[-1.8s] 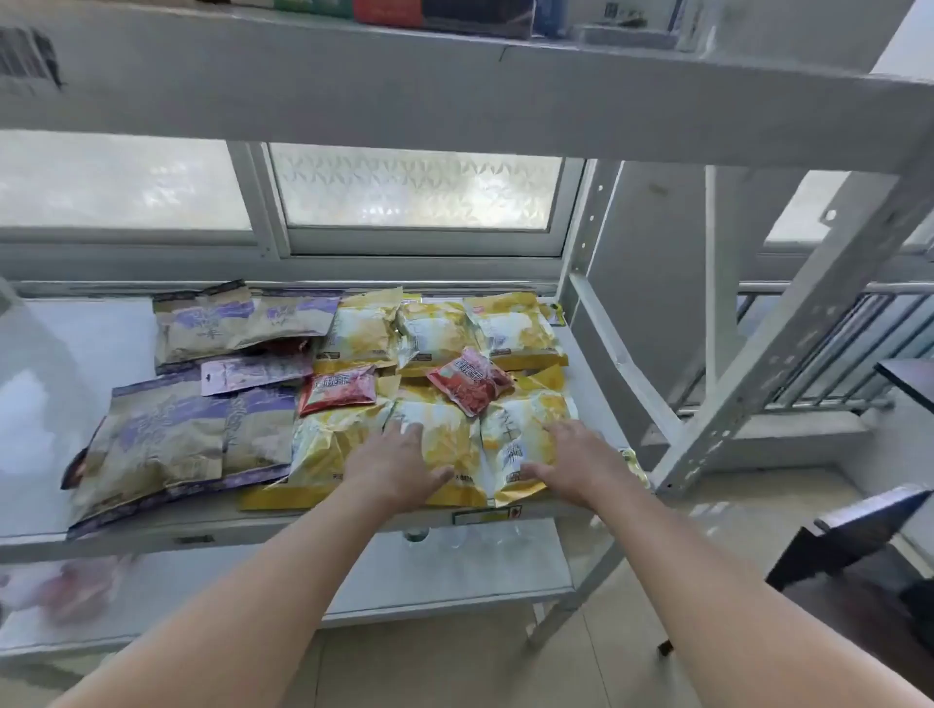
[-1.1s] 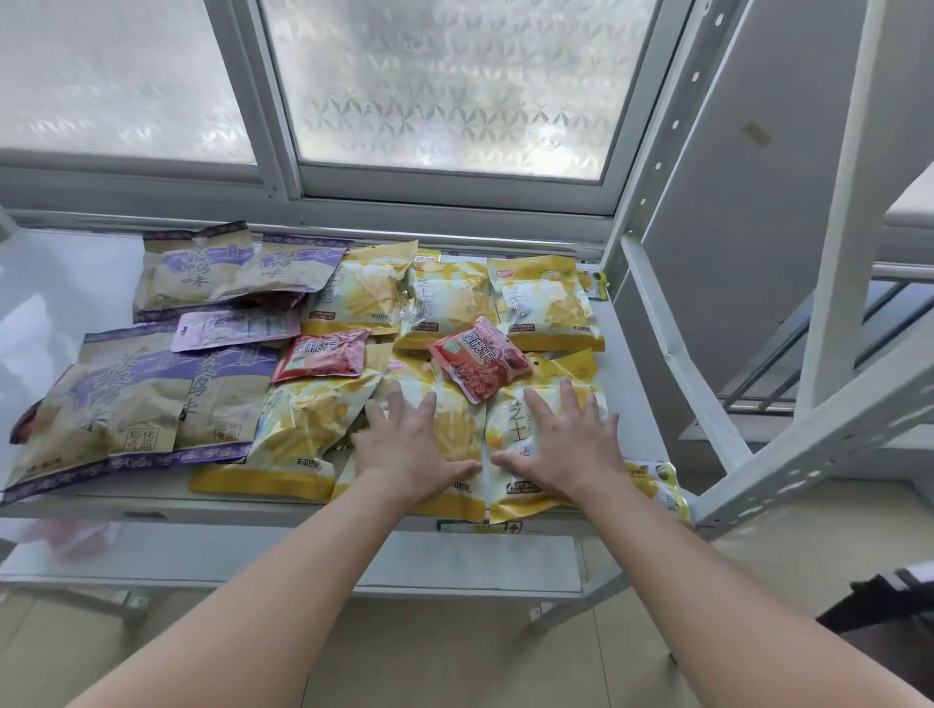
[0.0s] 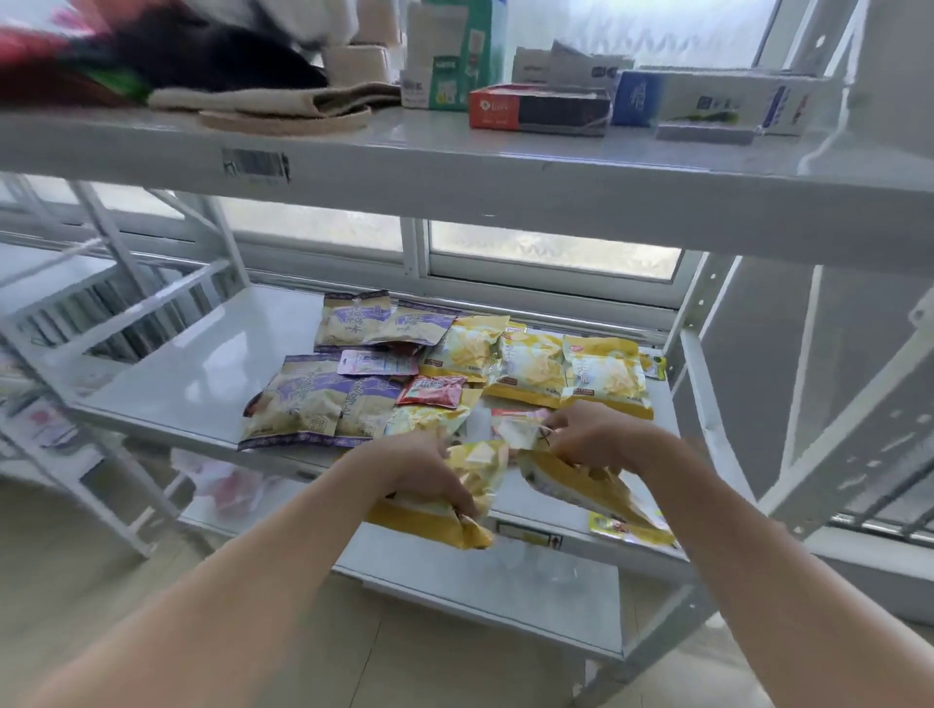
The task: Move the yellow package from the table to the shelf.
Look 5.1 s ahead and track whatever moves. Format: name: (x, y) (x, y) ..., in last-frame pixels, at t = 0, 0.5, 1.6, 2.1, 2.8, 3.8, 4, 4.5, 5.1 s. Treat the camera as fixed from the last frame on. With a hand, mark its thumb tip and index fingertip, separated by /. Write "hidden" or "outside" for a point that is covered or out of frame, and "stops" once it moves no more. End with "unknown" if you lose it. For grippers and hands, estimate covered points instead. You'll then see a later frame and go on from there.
yellow snack package: (450, 489) outside outside outside outside outside outside hidden hidden
yellow snack package: (581, 474) (72, 479) outside outside outside outside outside hidden hidden
left hand: (480, 508)/(448, 468) outside outside outside outside outside outside outside outside
right hand: (549, 446)/(542, 434) (29, 508)/(33, 437) outside outside outside outside outside outside outside

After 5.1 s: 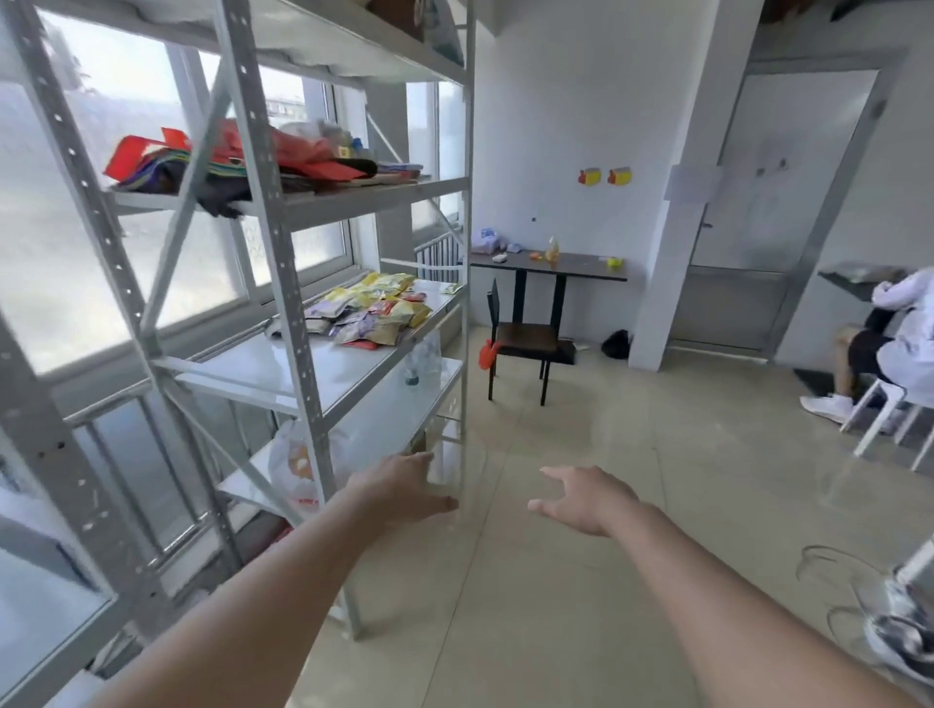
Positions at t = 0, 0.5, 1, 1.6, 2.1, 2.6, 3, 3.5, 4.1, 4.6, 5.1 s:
yellow snack package: hidden (377, 289) (377, 289) (377, 289) (377, 289) (377, 291) (377, 286) (405, 270) (502, 325) (586, 423) outside
yellow snack package: hidden (390, 280) (390, 280) (390, 280) (390, 280) (389, 282) (388, 277) (411, 260) (469, 297) (518, 379) (384, 639)
left hand: (460, 497)/(433, 447) (494, 367)/(475, 354) (483, 324)/(465, 320) (451, 288)/(432, 289) (398, 281)/(374, 279) (395, 287)/(369, 290) (391, 286)/(369, 286) (415, 271)/(393, 269) (506, 319)/(496, 325) (574, 403)/(581, 426) (514, 645)/outside
right hand: (528, 503)/(543, 466) (534, 362)/(544, 353) (519, 322)/(520, 318) (462, 289)/(456, 285) (403, 279)/(398, 272) (387, 285)/(376, 276) (388, 280)/(379, 276) (411, 264)/(398, 259) (481, 303)/(463, 303) (537, 387)/(516, 394) (425, 646)/outside

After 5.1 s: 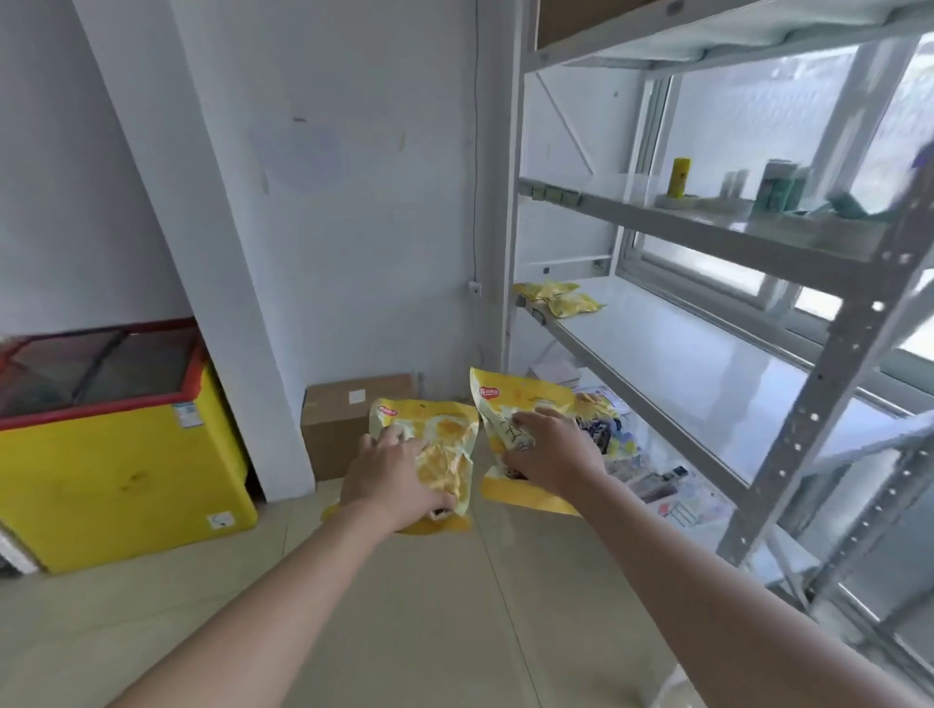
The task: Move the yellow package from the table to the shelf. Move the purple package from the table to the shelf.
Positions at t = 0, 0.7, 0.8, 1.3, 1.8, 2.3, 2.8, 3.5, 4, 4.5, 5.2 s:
yellow snack package: (430, 460) (465, 312) (486, 309) (577, 306) (592, 323) stops
yellow snack package: (525, 438) (516, 319) (533, 319) (616, 331) (624, 341) stops
left hand: (461, 496)/(432, 432) (470, 320)/(468, 297) (488, 316)/(490, 294) (572, 311)/(581, 295) (589, 327)/(601, 311) (576, 322)/(620, 323) (579, 437)/(661, 454) outside unknown
right hand: (505, 454)/(508, 416) (501, 319)/(512, 312) (517, 317)/(530, 312) (598, 324)/(617, 321) (604, 331)/(627, 329) (590, 340)/(622, 352) (526, 499)/(552, 569) unknown

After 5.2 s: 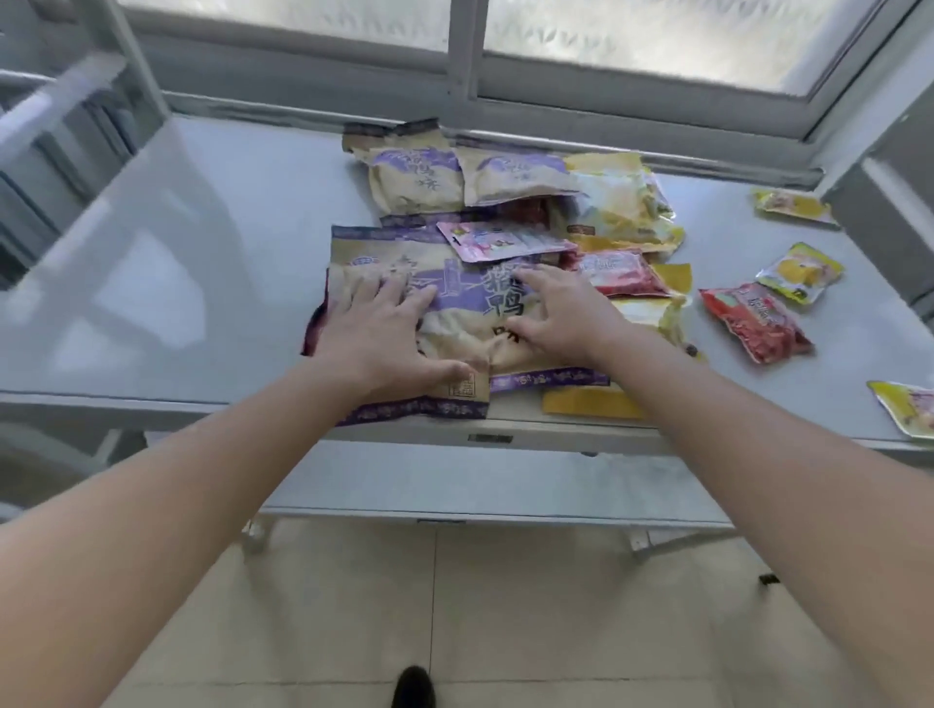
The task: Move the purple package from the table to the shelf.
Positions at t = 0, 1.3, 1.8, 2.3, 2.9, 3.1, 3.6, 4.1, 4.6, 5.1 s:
purple and tan snack package: (401, 321) (385, 256) (317, 187) outside hidden hidden hidden hidden outside outside
purple and tan snack package: (518, 321) (498, 302) (520, 268) (105, 307) hidden hidden hidden outside outside outside
left hand: (473, 367)/(433, 283) (389, 277)/(377, 204) (336, 229)/(284, 106) unknown
right hand: (508, 315)/(519, 266) (503, 295)/(486, 248) (541, 270)/(528, 212) outside unknown

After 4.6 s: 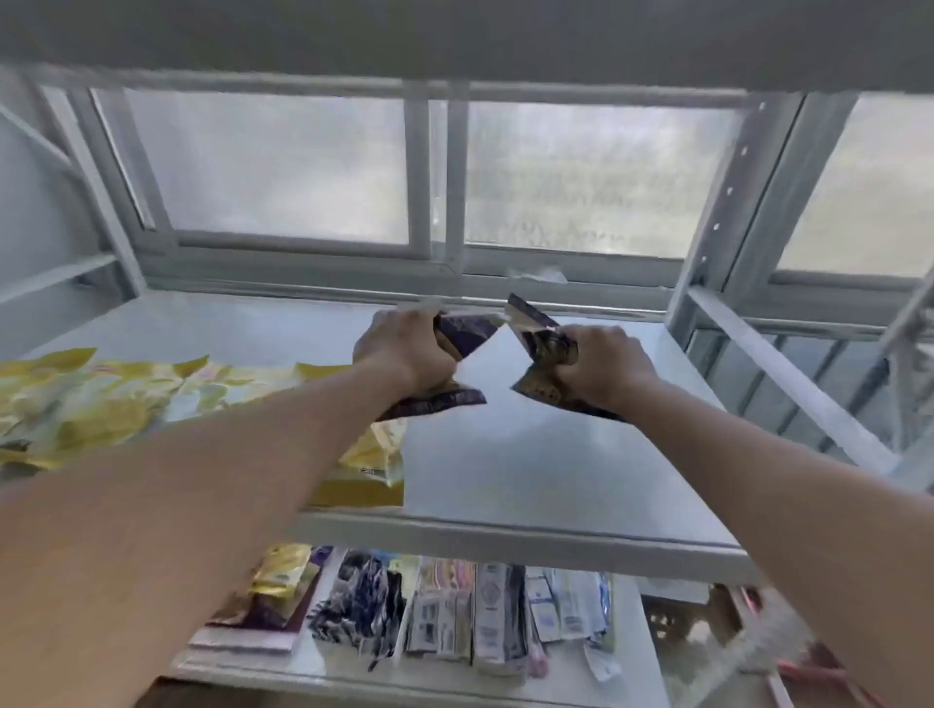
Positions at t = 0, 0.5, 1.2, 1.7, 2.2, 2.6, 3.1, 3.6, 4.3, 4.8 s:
purple and tan snack package: (445, 358) (467, 348) (446, 341) stops
purple and tan snack package: (547, 358) (522, 342) (558, 343) stops
left hand: (443, 357)/(449, 325) (468, 345)/(466, 331) (656, 531)/(618, 427) unknown
right hand: (556, 365)/(548, 346) (513, 352)/(531, 341) (715, 555)/(746, 486) unknown

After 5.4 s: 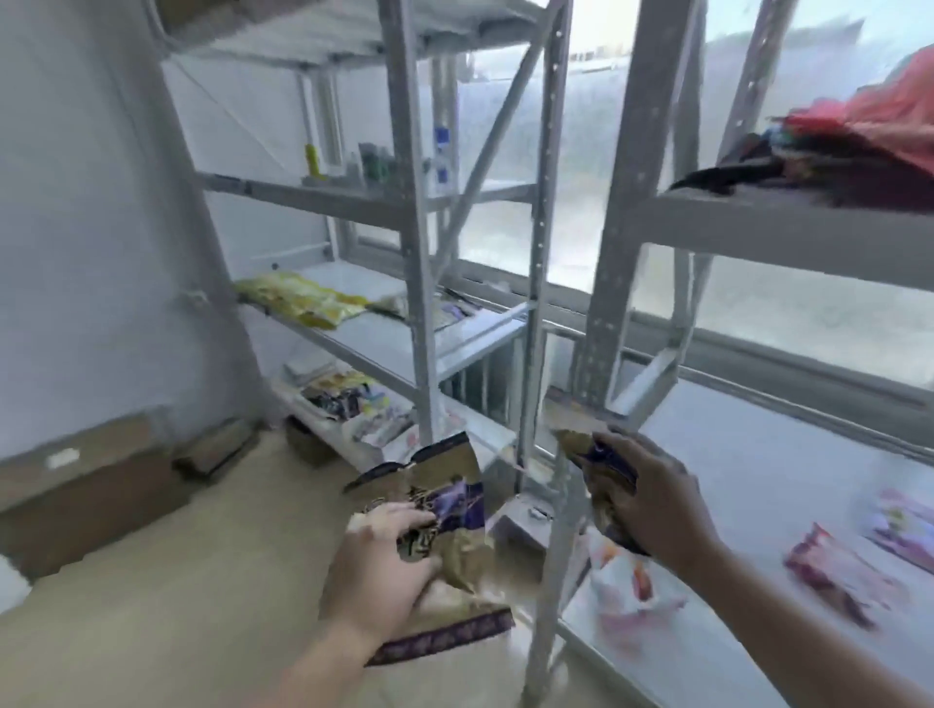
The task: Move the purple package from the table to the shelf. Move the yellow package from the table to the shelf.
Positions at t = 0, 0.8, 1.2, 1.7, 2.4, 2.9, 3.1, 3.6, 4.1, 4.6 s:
purple and tan snack package: (438, 543) (132, 361) (147, 343) (249, 303) (360, 270) (361, 287) (366, 286) (366, 286) hidden hidden
purple and tan snack package: (598, 464) (198, 319) (208, 307) (307, 297) (379, 282) (378, 290) (382, 292) (382, 292) hidden hidden
left hand: (437, 572)/(440, 522) (118, 350)/(110, 324) (134, 329)/(131, 312) (231, 289)/(236, 278) (341, 272)/(346, 263) (347, 272)/(352, 264) (324, 276)/(334, 266) (264, 312)/(304, 304) (152, 456)/(247, 448) outside
right hand: (606, 492)/(590, 444) (201, 320)/(190, 293) (203, 303)/(199, 287) (293, 287)/(294, 275) (364, 279)/(368, 275) (355, 278)/(373, 270) (343, 274)/(364, 270) (262, 343)/(293, 351) (24, 590)/(18, 675) outside

